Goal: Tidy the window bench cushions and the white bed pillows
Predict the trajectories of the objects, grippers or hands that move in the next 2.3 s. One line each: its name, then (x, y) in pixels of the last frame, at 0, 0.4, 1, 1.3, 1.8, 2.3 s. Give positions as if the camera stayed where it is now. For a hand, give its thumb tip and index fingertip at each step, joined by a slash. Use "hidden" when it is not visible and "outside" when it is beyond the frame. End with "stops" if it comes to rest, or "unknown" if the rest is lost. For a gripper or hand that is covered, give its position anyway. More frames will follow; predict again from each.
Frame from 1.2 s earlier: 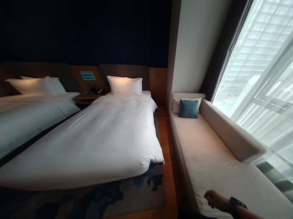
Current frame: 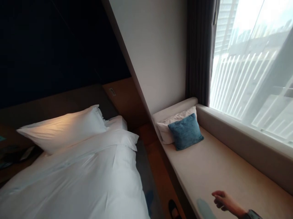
grey cleaning cloth: hidden (140, 147) (154, 123) (149, 127) (148, 124) (138, 118)
right hand: (213, 195)/(212, 196) (187, 143)/(187, 145) (178, 112)/(183, 115) (178, 115)/(180, 117) (179, 112)/(179, 115) (172, 114)/(175, 115)

